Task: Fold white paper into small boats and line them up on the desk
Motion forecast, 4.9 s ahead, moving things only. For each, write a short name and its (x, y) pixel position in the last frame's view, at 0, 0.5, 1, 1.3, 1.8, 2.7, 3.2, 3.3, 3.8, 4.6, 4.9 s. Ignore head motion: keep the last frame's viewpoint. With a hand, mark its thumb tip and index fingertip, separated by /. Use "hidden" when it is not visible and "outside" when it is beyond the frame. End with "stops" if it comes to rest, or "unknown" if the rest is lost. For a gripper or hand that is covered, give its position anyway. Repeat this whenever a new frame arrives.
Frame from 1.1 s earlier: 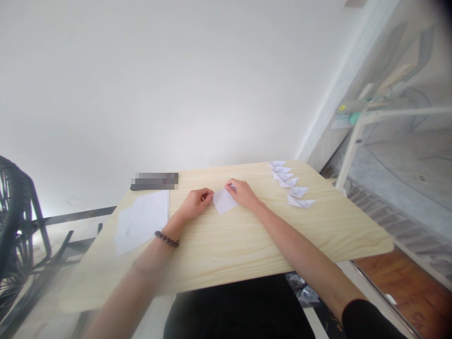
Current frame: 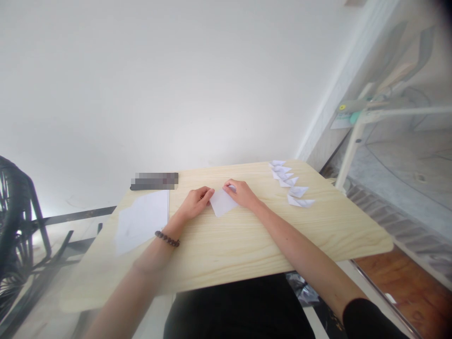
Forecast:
white paper sheet being folded: (222, 202) (219, 203) (217, 200) (214, 199) (214, 199) (214, 199) (215, 200) (215, 200) (217, 200) stops
left hand: (213, 193)/(214, 198) (213, 194)/(214, 195) (210, 192)/(211, 193) (207, 190)/(208, 192) (207, 190)/(208, 192) (206, 191)/(208, 192) (208, 192)/(209, 193) (209, 192)/(209, 194) (210, 195)/(212, 192) stops

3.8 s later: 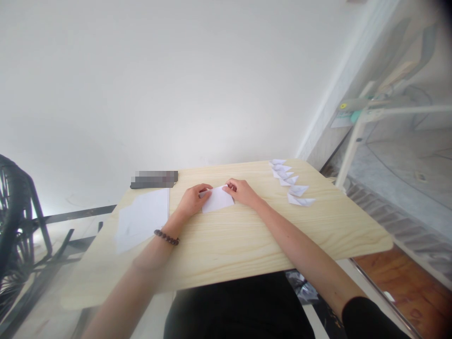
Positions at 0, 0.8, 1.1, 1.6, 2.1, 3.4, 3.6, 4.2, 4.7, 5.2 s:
right hand: (225, 189)/(225, 190) (225, 193)/(223, 191) (224, 193)/(220, 189) (224, 195)/(218, 191) (227, 196)/(218, 193) stops

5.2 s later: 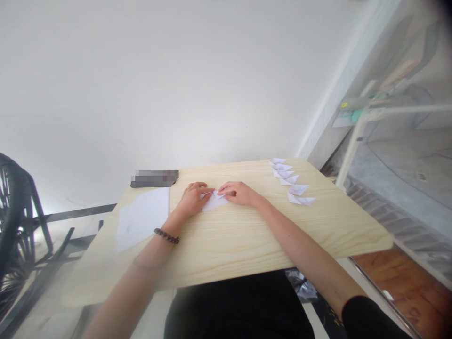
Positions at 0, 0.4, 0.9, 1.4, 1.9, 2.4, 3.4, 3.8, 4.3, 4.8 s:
right hand: (228, 197)/(218, 196) (228, 197)/(218, 195) (228, 196)/(218, 195) (223, 192)/(217, 188) (225, 190)/(216, 187) (226, 191)/(215, 189) (220, 195)/(220, 198) stops

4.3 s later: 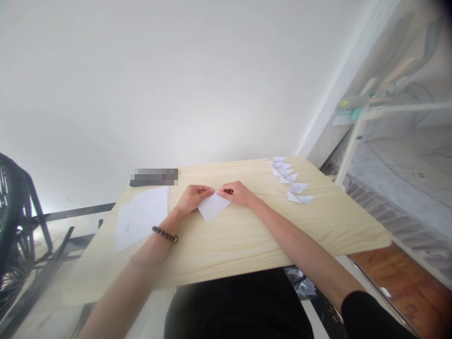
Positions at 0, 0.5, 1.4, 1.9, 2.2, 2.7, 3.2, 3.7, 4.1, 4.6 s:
right hand: (220, 194)/(222, 199) (221, 195)/(220, 198) (220, 192)/(222, 196) (222, 193)/(221, 197) (224, 193)/(223, 197) (230, 191)/(228, 196) (225, 192)/(229, 197) stops

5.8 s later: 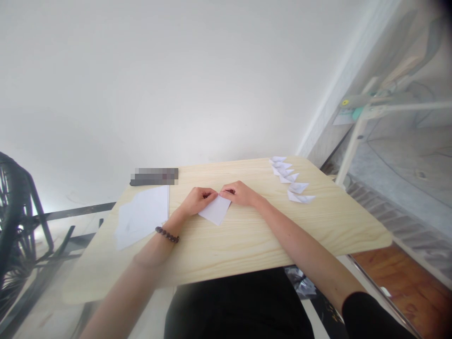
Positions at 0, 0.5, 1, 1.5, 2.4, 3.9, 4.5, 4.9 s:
white paper sheet being folded: (215, 208) (215, 207) (215, 207) (215, 204) (222, 196) (218, 184) stops
left hand: (218, 195)/(219, 201) (219, 197)/(218, 199) (220, 199)/(219, 198) (215, 191)/(218, 197) (211, 194)/(218, 191) (213, 196)/(216, 187) (215, 199)/(219, 191) (215, 199)/(219, 190)
right hand: (223, 195)/(223, 199) (222, 194)/(223, 200) (222, 193)/(224, 199) (222, 190)/(225, 196) (228, 188)/(226, 183) (224, 191)/(221, 192) (225, 186)/(225, 188) (225, 188)/(225, 190)

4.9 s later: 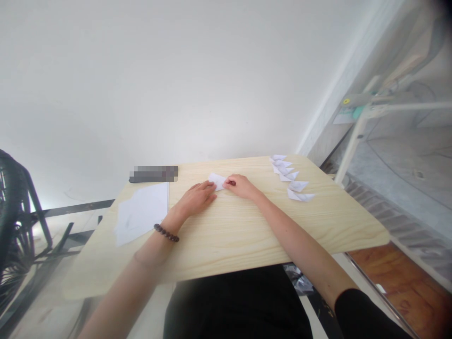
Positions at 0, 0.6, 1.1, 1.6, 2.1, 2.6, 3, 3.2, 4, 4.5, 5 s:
left hand: (215, 197)/(219, 188) (218, 201)/(220, 194) (218, 201)/(224, 190) (218, 201)/(223, 191) (218, 201)/(224, 192) (219, 201)/(224, 193) (219, 201)/(224, 193) (217, 200)/(222, 194) (220, 200)/(223, 195) (219, 199)/(223, 196) (216, 195)/(220, 193)
right hand: (225, 186)/(225, 187) (225, 185)/(228, 186) (224, 184)/(229, 186) (224, 185)/(229, 185) (224, 185)/(229, 185) (224, 185)/(229, 185) (229, 184)/(229, 181) (230, 184)/(229, 181) (224, 191)/(226, 176) (232, 185)/(229, 172) (229, 187)/(225, 182)

